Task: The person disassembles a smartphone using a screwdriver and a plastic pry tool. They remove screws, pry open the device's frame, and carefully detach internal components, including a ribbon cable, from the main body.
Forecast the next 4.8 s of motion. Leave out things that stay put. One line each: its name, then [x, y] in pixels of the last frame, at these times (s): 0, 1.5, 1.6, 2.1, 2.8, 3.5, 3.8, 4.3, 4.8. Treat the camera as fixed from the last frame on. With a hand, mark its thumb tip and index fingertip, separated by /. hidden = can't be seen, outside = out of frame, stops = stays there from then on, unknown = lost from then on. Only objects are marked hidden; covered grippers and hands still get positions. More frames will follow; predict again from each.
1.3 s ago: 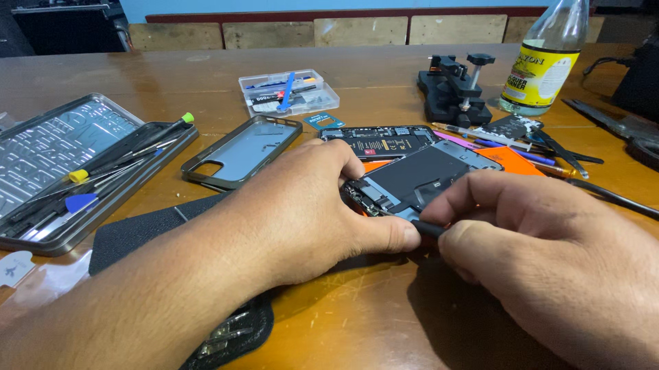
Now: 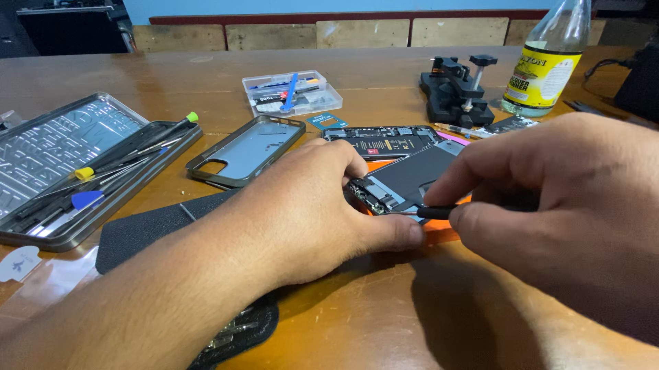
phone display assembly: [412, 177] [412, 181] [416, 180] [414, 171] [401, 159] [402, 90] [389, 98] [406, 113] [402, 166]
black screwdriver with pink cap: [441, 213] [445, 224] [456, 215] [490, 153] [494, 140] [478, 179] [474, 170] [504, 148] [507, 186]
left hand: [429, 243]/[357, 197] [420, 249]/[353, 193] [417, 253]/[354, 190] [416, 232]/[348, 167] [359, 152]/[366, 166] [387, 132]/[401, 142] [390, 128]/[407, 141] [400, 149]/[365, 197] [427, 239]/[394, 154]
right hand: [460, 222]/[448, 215] [469, 237]/[460, 213] [485, 230]/[472, 205] [511, 161]/[494, 152] [520, 149]/[508, 136] [460, 142]/[453, 163] [478, 124]/[458, 140] [515, 88]/[481, 116] [474, 127]/[464, 138]

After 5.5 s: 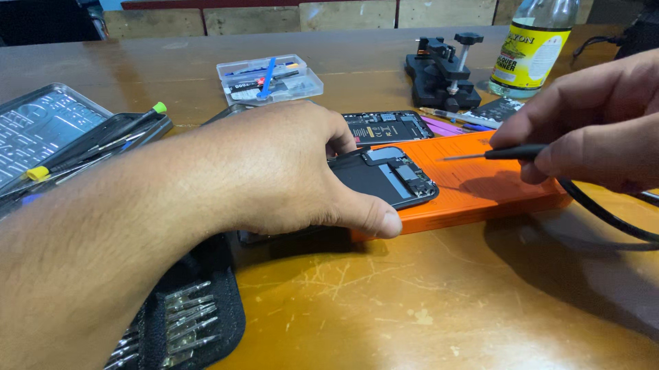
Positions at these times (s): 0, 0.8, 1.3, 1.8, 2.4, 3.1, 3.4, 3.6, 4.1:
black screwdriver with pink cap: [517, 153] [497, 179] [496, 187] [492, 185] [491, 185] [486, 180] [488, 176] stops
left hand: [387, 236]/[336, 156] [385, 246]/[337, 162] [386, 249]/[338, 167] [385, 246]/[338, 159] [385, 243]/[337, 155] [381, 246]/[339, 157] [392, 248]/[339, 162] [390, 248]/[340, 162] [390, 246]/[338, 170]
right hand: [557, 162]/[524, 137] [521, 189]/[497, 171] [508, 200]/[488, 182] [507, 198]/[495, 173] [503, 194]/[496, 171] [506, 186]/[486, 167] [507, 184]/[489, 169] [500, 180]/[477, 158] [524, 180]/[508, 163]

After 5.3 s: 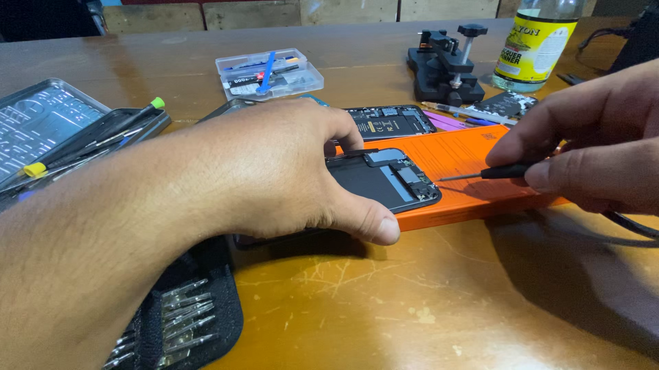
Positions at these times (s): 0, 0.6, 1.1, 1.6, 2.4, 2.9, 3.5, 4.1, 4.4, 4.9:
black screwdriver with pink cap: [509, 172] [505, 188] [509, 183] [504, 167] [493, 162] [500, 189] [493, 196] [495, 187] [487, 200] [484, 202]
right hand: [542, 176]/[528, 153] [529, 200]/[510, 179] [534, 194]/[514, 166] [536, 176]/[508, 155] [514, 174]/[481, 167] [534, 213]/[502, 193] [516, 221]/[489, 194] [519, 208]/[494, 186] [505, 226]/[479, 196] [500, 228]/[488, 197]

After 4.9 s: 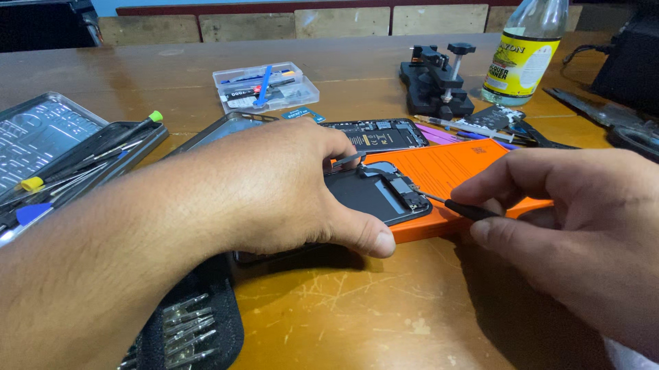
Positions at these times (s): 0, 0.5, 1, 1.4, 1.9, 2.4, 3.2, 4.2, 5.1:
phone display assembly: [355, 195] [355, 196] [354, 195] [356, 195] [356, 198] [355, 202] [358, 202] [358, 202] [388, 170]
black screwdriver with pink cap: [472, 212] [473, 204] [471, 213] [488, 196] [503, 155] [428, 158] [428, 147] [430, 149] [498, 173]
left hand: [385, 259]/[336, 166] [389, 261]/[339, 168] [382, 257]/[336, 175] [388, 256]/[339, 166] [382, 257]/[342, 171] [383, 265]/[342, 180] [380, 272]/[342, 171] [385, 265]/[341, 171] [390, 230]/[412, 74]
right hand: [487, 237]/[476, 207] [481, 222]/[469, 200] [475, 234]/[471, 205] [510, 209]/[494, 187] [490, 169]/[471, 155] [436, 203]/[420, 183] [434, 202]/[434, 180] [436, 202]/[436, 182] [453, 115]/[438, 132]

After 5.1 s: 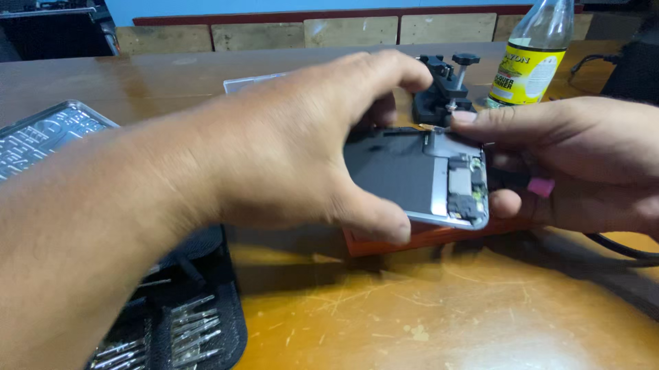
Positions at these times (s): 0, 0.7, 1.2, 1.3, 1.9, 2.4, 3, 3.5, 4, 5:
phone display assembly: [396, 175] [360, 105] [359, 138] [363, 135] [354, 141] [363, 126] [368, 127] [365, 126] [374, 126] [384, 138]
black screwdriver with pink cap: [509, 179] [437, 175] [500, 167] [483, 164] [467, 170] [477, 196] [475, 195] [474, 197] [472, 208] [466, 207]
left hand: [399, 236]/[421, 80] [288, 43]/[375, 76] [282, 50]/[381, 93] [285, 51]/[385, 96] [276, 66]/[388, 101] [280, 41]/[397, 79] [304, 62]/[411, 89] [292, 49]/[399, 81] [318, 68]/[418, 101] [351, 88]/[434, 114]
right hand: [463, 120]/[447, 137] [438, 112]/[415, 137] [520, 168]/[503, 149] [505, 166]/[487, 143] [486, 180]/[459, 162] [500, 210]/[457, 196] [511, 207]/[472, 192] [503, 198]/[470, 190] [502, 227]/[460, 213] [492, 221]/[460, 210]

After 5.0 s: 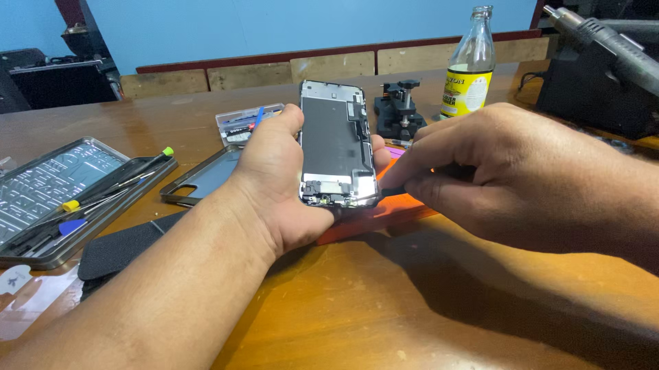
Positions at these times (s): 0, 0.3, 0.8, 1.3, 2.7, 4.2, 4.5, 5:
left hand: [308, 109]/[370, 125] [300, 113]/[362, 124] [299, 114]/[359, 123] [302, 116]/[362, 126] [309, 119]/[357, 124] [296, 113]/[350, 120] stops
right hand: [412, 197]/[395, 193] [403, 203]/[382, 201] [399, 205]/[374, 202] [402, 202]/[380, 200] [404, 202]/[381, 199] [396, 197]/[380, 195] [397, 193]/[377, 194] [403, 196]/[383, 193]

